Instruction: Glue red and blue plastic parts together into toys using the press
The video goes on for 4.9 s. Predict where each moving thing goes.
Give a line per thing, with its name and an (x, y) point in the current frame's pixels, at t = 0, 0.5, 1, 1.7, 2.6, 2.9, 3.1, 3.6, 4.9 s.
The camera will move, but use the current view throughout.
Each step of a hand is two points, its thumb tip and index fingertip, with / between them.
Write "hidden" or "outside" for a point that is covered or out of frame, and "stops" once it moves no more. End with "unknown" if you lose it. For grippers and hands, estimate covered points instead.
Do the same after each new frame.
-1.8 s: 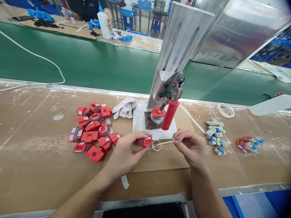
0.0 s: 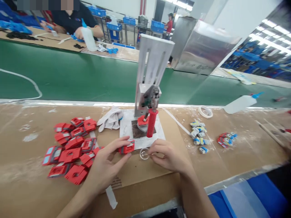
red toy truck body: (127, 148) (126, 147) (127, 149) (125, 148) (118, 147) (125, 153) (124, 159) (122, 178) (142, 164)
assembled red and grey toy: (143, 122) (143, 122) (143, 122) (143, 122) (143, 122) (143, 122) (143, 122) (143, 122) (153, 142)
grey, blue and yellow toy part: hidden (195, 136) (201, 141) (137, 153) (127, 150) (128, 164) (128, 172) (125, 194) (131, 176)
thin wooden glue stick: (154, 153) (159, 149) stops
left hand: (129, 152)/(130, 145) (130, 154)/(126, 142) (132, 157)/(130, 144) (127, 159)/(131, 141) (129, 162)/(128, 145) (130, 173)/(127, 154) (129, 176)/(128, 158) (124, 203)/(127, 160) (133, 192)/(159, 163)
right hand: (152, 156)/(148, 157) (194, 137)/(194, 132) (193, 143)/(198, 139) (142, 157)/(136, 152) (132, 168)/(118, 161) (137, 179)/(124, 170) (137, 167)/(125, 169) (129, 213)/(128, 170) (157, 165)/(156, 138)

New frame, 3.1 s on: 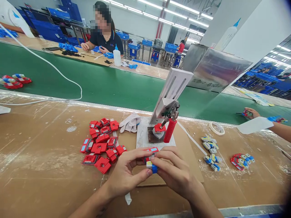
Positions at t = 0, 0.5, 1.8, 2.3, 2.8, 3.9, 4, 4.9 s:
red toy truck body: (151, 154) (157, 165) (171, 161) (153, 145) (141, 135) (160, 126) (160, 127) (161, 128)
assembled red and grey toy: (160, 129) (160, 129) (171, 146) (229, 170) (240, 161) hidden hidden hidden
grey, blue and yellow toy part: (152, 167) (155, 179) (157, 169) (144, 153) (136, 143) hidden hidden hidden
red press lever handle: (170, 131) (170, 131) (170, 131) (170, 131) (170, 131) (182, 140) (185, 140) (169, 130)
left hand: (151, 171)/(154, 154) (152, 188)/(154, 155) (157, 182)/(179, 162) unknown
right hand: (158, 165)/(151, 162) (159, 194)/(161, 159) (176, 164)/(175, 143) (231, 173)/(230, 169) (233, 155)/(236, 151) (188, 131)/(180, 123) (180, 133)/(175, 125) (206, 158)/(204, 153)

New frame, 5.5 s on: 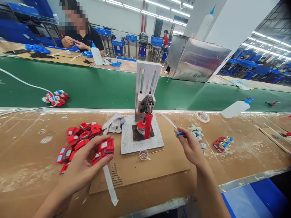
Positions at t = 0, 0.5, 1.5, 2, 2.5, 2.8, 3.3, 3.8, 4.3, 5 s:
red toy truck body: (106, 147) (112, 150) (122, 155) (123, 157) (123, 157) (125, 157) (119, 152) (110, 147) (112, 142) (112, 140)
grey, blue and yellow toy part: (180, 133) (173, 143) (173, 143) hidden hidden hidden hidden hidden hidden hidden
bunch of grey and blue toy parts: (196, 133) (195, 136) (174, 136) (169, 140) (163, 132) stops
pair of grey and blue toy parts: hidden hidden (188, 155) (188, 155) (188, 155) (178, 144) (171, 145) hidden hidden hidden
thin wooden glue stick: (157, 151) (157, 151) (157, 151) (157, 151) (157, 151) (157, 151) (157, 151) (157, 151) (152, 153) (148, 151)
right hand: (179, 138)/(176, 130) (201, 132)/(200, 129) (174, 121)/(166, 121) (172, 126)/(164, 126) unknown

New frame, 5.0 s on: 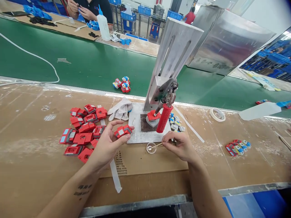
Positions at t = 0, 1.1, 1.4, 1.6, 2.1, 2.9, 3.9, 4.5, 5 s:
red toy truck body: (123, 132) (126, 131) (129, 136) (139, 147) (144, 155) (139, 152) (135, 145) (141, 149) (144, 151)
thin wooden glue stick: (158, 145) (159, 145) (164, 143) (166, 146) (154, 150) (152, 148) (154, 150) (166, 145) (158, 149)
left hand: (132, 133)/(124, 124) (130, 132)/(124, 124) (137, 139)/(133, 128) (146, 152)/(142, 141) (152, 160)/(148, 150) (146, 153)/(145, 147) (141, 148)/(139, 141) (145, 153)/(147, 144) (148, 156)/(150, 148)
right hand: (162, 142)/(163, 145) (164, 142)/(167, 145) (172, 140)/(175, 141) (176, 143)/(179, 143) (163, 147)/(167, 148) (161, 147)/(163, 150) (153, 150)/(152, 152) (173, 142)/(180, 143) (163, 145)/(170, 147)

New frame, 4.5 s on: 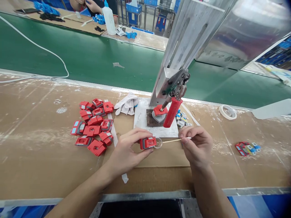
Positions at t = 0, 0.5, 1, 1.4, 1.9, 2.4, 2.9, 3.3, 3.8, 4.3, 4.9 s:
red toy truck body: (148, 143) (150, 145) (150, 145) (148, 145) (147, 145) (146, 144) (138, 133) (135, 129) (136, 132) (145, 163) (147, 185)
grey, blue and yellow toy part: hidden hidden hidden hidden hidden hidden (197, 141) (185, 141) (201, 136) (226, 167) (166, 184)
thin wooden glue stick: (173, 140) (164, 144) (163, 145) (165, 144) (164, 144) (173, 143) (159, 146) stops
left hand: (151, 147)/(153, 139) (154, 150)/(157, 142) (154, 149)/(157, 142) (153, 147)/(156, 141) (150, 146)/(155, 140) (150, 146)/(153, 140) (142, 138)/(139, 125) (141, 135)/(135, 123) (143, 138)/(137, 126) (151, 171)/(149, 150) (147, 175)/(161, 168)
right hand: (181, 137)/(188, 139) (171, 140)/(177, 142) (167, 141)/(174, 144) (169, 140)/(176, 143) (168, 143)/(174, 145) (176, 142)/(182, 144) (197, 130)/(196, 125) (182, 137)/(181, 136) (203, 137)/(201, 135) (232, 174)/(223, 150) (172, 193)/(162, 206)

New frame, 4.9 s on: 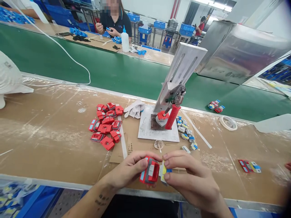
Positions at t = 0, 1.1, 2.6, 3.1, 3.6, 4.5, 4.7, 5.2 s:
red toy truck body: (163, 116) (163, 116) (152, 124) (181, 140) (203, 158) (255, 167) outside outside
red toy truck body: (150, 171) (155, 167) (137, 131) (160, 144) (151, 109) (151, 114) (156, 112) (162, 115)
grey, blue and yellow toy part: hidden hidden (129, 138) (153, 152) (151, 119) (155, 120) (150, 116) hidden
grey, blue and yellow toy part: (165, 173) (157, 184) hidden hidden hidden hidden hidden hidden
red press lever handle: (172, 117) (172, 117) (172, 117) (172, 117) (172, 117) (172, 117) (172, 117) (198, 123)
left hand: (150, 161)/(161, 161) (159, 194)/(168, 168) (133, 153)/(149, 138) (154, 174)/(171, 153) (156, 114)/(152, 104) (159, 120)/(153, 109) (160, 119)/(159, 110) (163, 122)/(166, 113)
right hand: (169, 179)/(160, 182) (167, 195)/(163, 157) (195, 131)/(193, 118) (182, 151)/(199, 147) (211, 179)/(223, 186) (255, 159)/(259, 160) (228, 121)/(236, 114) outside/(248, 96)

